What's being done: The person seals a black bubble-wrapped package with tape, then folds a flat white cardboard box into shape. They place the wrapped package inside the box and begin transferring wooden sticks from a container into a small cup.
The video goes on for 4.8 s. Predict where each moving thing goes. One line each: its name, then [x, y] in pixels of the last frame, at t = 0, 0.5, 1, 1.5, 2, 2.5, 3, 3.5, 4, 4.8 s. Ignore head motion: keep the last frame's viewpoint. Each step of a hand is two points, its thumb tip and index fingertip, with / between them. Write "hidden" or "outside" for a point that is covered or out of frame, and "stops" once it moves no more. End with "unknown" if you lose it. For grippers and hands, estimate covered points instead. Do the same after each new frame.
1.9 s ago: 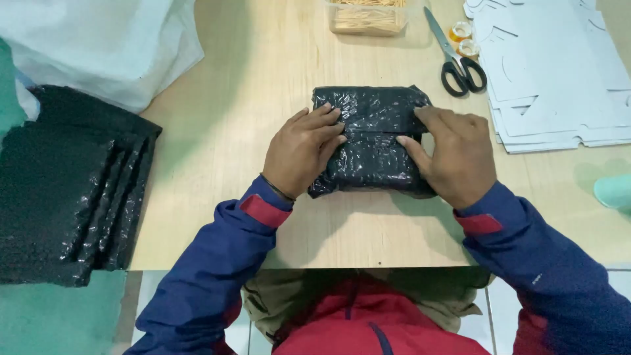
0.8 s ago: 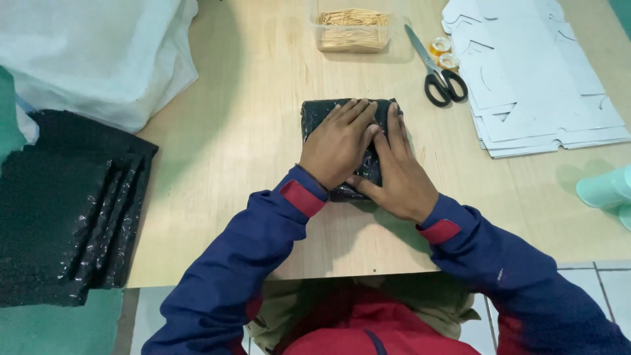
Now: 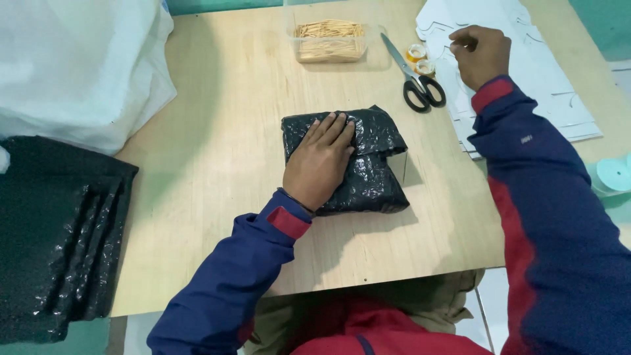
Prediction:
small yellow tape roll: [425, 67] [424, 65] [429, 45] [330, 76] [333, 95] [333, 100] [333, 105] [330, 113] [325, 113] [331, 127]
left hand: [349, 148]/[353, 124] [340, 151]/[366, 125] [343, 148]/[364, 127] [350, 145]/[338, 140] [328, 141]/[324, 129] [314, 116]/[313, 114] [321, 87]/[325, 106] [318, 95]/[320, 103] [321, 90]/[315, 97] [334, 91]/[327, 92]
right hand: [452, 46]/[451, 39] [425, 61]/[432, 59] [436, 38]/[443, 33] [341, 77]/[346, 50] [340, 91]/[350, 77] [340, 99]/[348, 85] [335, 106]/[352, 96] [335, 111]/[349, 105] [323, 118]/[345, 110] [328, 127]/[334, 111]

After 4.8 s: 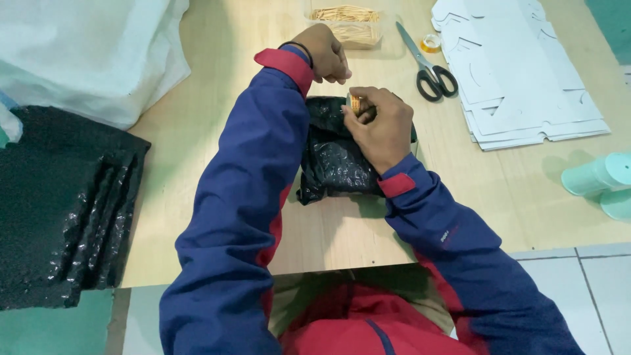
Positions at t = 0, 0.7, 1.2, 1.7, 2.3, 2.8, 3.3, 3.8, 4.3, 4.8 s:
small yellow tape roll: [354, 104] [353, 103] [351, 105] [351, 104] [353, 120] [352, 140] [350, 184] [350, 212] [349, 226] [348, 207]
left hand: [350, 75]/[343, 76] [346, 98]/[343, 96] [343, 100]/[338, 99] [337, 97]/[341, 94] [339, 105]/[345, 107] [341, 125]/[353, 122] [338, 133]/[350, 127] [350, 148]/[352, 127] [351, 148]/[350, 126] [353, 191]/[352, 176]
right hand: [345, 109]/[352, 93] [347, 111]/[358, 115] [349, 113]/[359, 105] [346, 109]/[348, 99] [345, 122]/[359, 111] [344, 145]/[364, 140] [346, 194]/[367, 188] [347, 219]/[361, 224] [345, 223]/[357, 228] [350, 190]/[357, 199]

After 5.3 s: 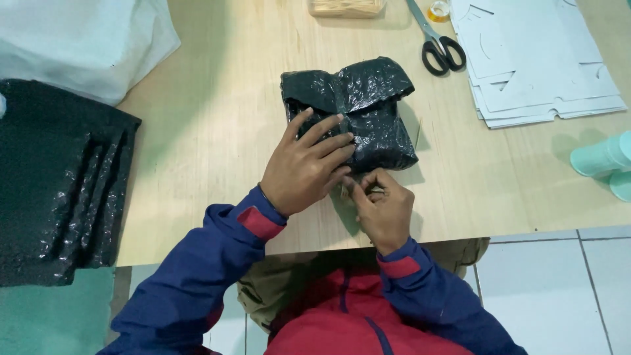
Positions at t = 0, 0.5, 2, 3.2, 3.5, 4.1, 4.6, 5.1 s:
small yellow tape roll: [348, 191] [347, 192] hidden [353, 187] [354, 192] [355, 200] [353, 204] [354, 208]
black-handled scissors: [433, 37] [441, 52] outside [440, 208] [442, 196] [426, 181] [425, 183] [423, 186]
left hand: [351, 169]/[355, 152] [432, 34]/[446, 28] [471, 31]/[469, 24] [362, 197]/[341, 184] [361, 199]/[345, 193] [360, 206]/[349, 185] [359, 207]/[349, 190] [363, 211]/[351, 191]
right hand: [350, 182]/[358, 189] [459, 44]/[472, 36] [478, 32]/outside [452, 249]/[442, 205] [456, 227]/[436, 190] [446, 208]/[427, 185] [445, 210]/[423, 190] [444, 211]/[422, 196]

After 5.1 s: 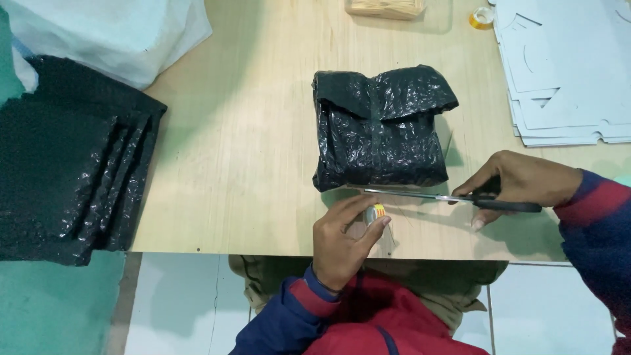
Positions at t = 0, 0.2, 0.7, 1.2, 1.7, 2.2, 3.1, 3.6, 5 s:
small yellow tape roll: [375, 214] [373, 215] [386, 211] [384, 211] [381, 211] [380, 212] [384, 211] [382, 208] [377, 200]
black-handled scissors: [452, 199] [477, 194] [486, 69] [465, 65] [462, 60] [459, 48] [471, 50] stops
left hand: [387, 220]/[376, 198] [386, 222]/[374, 200] [397, 220]/[386, 196] [396, 220]/[384, 198] [392, 221]/[380, 197] [393, 221]/[380, 199] [395, 227]/[364, 205] [395, 222]/[373, 195] [383, 209]/[374, 189]
right hand: [471, 227]/[447, 209] [500, 232]/[478, 196] [459, 93]/[492, 85] [463, 76]/[477, 86] [440, 71]/[468, 62] [461, 58]/[470, 50] [390, 195]/[387, 192] [388, 200]/[401, 185] [392, 216]/[406, 190]

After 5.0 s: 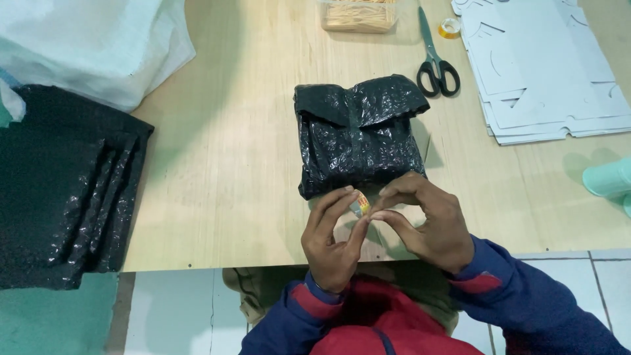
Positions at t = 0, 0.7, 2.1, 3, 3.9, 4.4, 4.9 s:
black bubble-wrapped package: [360, 134] [360, 134] [360, 134] [360, 134] [360, 134] [360, 134] [373, 139]
small yellow tape roll: [360, 204] [358, 203] [370, 204] [465, 133] [462, 73] [460, 52] [460, 52]
left hand: [367, 213]/[355, 194] [370, 211]/[362, 197] [382, 222]/[355, 212] [431, 146]/[459, 128] [454, 56]/[453, 46] [438, 15]/[427, 9] [341, 112]/[312, 135]
right hand: [375, 219]/[386, 193] [370, 211]/[366, 206] [381, 206]/[376, 209] [457, 148]/[465, 128] [469, 51]/[459, 41] [469, 39]/[472, 42] [397, 94]/[406, 119]

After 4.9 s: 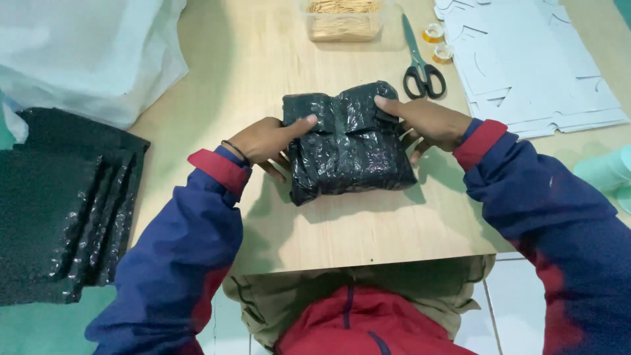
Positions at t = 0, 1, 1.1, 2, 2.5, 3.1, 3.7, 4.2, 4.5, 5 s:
black bubble-wrapped package: [348, 142] [349, 128] [347, 141] [340, 153] [333, 150] [244, 74] [212, 27] [213, 20] [208, 13] [215, 26]
left hand: [320, 119]/[298, 142] [299, 142]/[304, 116] [310, 162]/[307, 147] [345, 196]/[289, 118] [336, 193]/[292, 123] [242, 107]/[214, 66] [211, 49]/[183, 38] [211, 48]/[185, 22] [222, 51]/[199, 20] [265, 74]/[259, 45]
right hand: [373, 99]/[388, 122] [387, 148]/[398, 121] [385, 169]/[394, 144] [362, 211]/[374, 108] [352, 198]/[360, 111] [263, 112]/[264, 41] [232, 56]/[227, 1] [227, 44]/[227, 3] [225, 43]/[219, 0] [292, 75]/[292, 35]

